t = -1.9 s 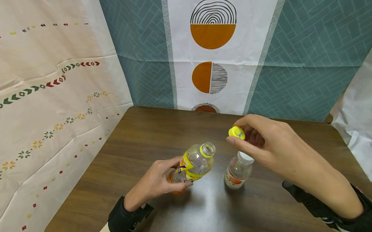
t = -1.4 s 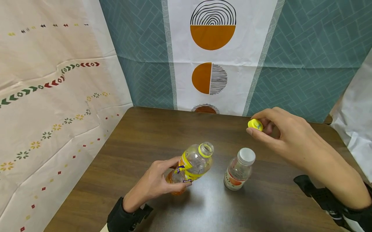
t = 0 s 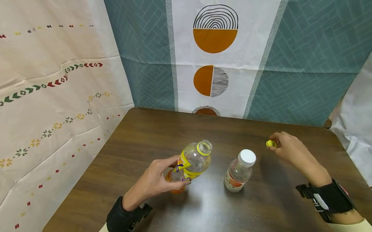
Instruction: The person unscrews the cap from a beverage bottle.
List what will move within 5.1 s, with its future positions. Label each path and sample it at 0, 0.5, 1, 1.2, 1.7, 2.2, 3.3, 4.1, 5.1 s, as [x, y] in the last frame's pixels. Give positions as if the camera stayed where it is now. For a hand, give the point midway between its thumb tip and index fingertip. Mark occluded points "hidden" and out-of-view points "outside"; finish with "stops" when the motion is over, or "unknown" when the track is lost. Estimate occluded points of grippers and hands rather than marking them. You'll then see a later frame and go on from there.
yellow bottle cap: [271, 144] [268, 152] [265, 159] stops
right hand: [268, 145] [266, 153] [264, 160] [263, 160] [264, 160] [264, 160] [263, 139] [244, 140] [211, 159]

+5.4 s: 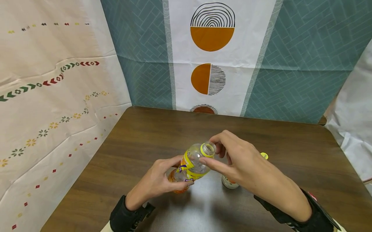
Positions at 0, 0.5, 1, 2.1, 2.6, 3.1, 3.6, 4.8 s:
yellow-labeled plastic bottle: [193, 166] [193, 167] [195, 166] [221, 127] [243, 113] [260, 112] [267, 117] [269, 124]
left hand: [190, 174] [190, 174] [192, 174] [186, 161] stops
right hand: [206, 156] [205, 156] [206, 153] [236, 113] [259, 99] [276, 96] [281, 99] [282, 110]

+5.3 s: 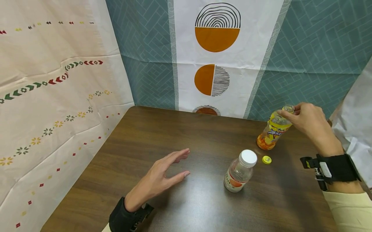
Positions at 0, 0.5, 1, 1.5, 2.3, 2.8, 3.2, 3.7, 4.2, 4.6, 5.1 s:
clear bottle with white and orange label: [239, 173] [239, 173] [239, 173] [239, 173] [239, 173] [239, 173] [237, 173] [234, 169] [227, 166] [221, 170] [212, 169]
white bottle cap: [248, 158] [248, 158] [248, 158] [248, 158] [248, 158] [248, 158] [248, 156] [246, 151] [241, 149] [235, 153] [226, 153]
left hand: [186, 162] [187, 163] [186, 161] [186, 162] [186, 162] [185, 163] [185, 163] [187, 162] [188, 163] [192, 170] [196, 171]
right hand: [285, 112] [293, 107] [290, 109] [259, 135] [241, 161] [242, 161] [241, 160] [240, 156] [235, 154] [229, 158] [220, 160]

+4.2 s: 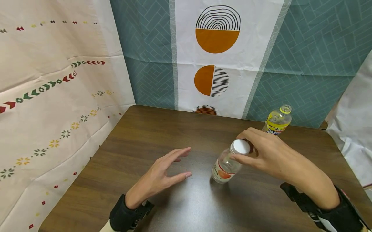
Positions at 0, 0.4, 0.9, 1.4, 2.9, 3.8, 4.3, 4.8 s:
clear bottle with white and orange label: [227, 164] [222, 168] [213, 167] [205, 170] [199, 164] [197, 163] [197, 168] [197, 171]
white bottle cap: [241, 148] [235, 151] [227, 152] [219, 156] [216, 143] [217, 144] [215, 149] [214, 150]
left hand: [189, 162] [192, 169] [196, 169] [199, 170] [200, 169] [198, 169] [200, 173] [199, 176]
right hand: [234, 152] [229, 156] [220, 158] [212, 162] [215, 148] [213, 145] [210, 153] [209, 156]

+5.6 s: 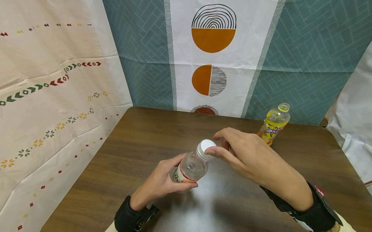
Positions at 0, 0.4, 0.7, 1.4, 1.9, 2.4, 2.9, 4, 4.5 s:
white bottle cap: [207, 148] [210, 146] [211, 147] [210, 149] [211, 150] [211, 151] [211, 151] [214, 151] [214, 152]

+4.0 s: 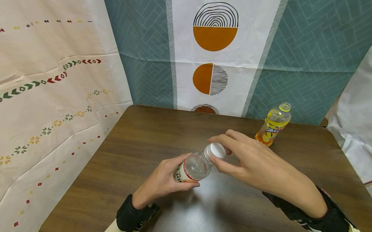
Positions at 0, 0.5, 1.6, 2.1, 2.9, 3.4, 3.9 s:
white bottle cap: [216, 151] [215, 152] [218, 149] [226, 141] [265, 137] [283, 140] [295, 144]
right hand: [209, 153] [210, 151] [212, 152] [216, 141] [258, 138] [277, 141] [290, 144]

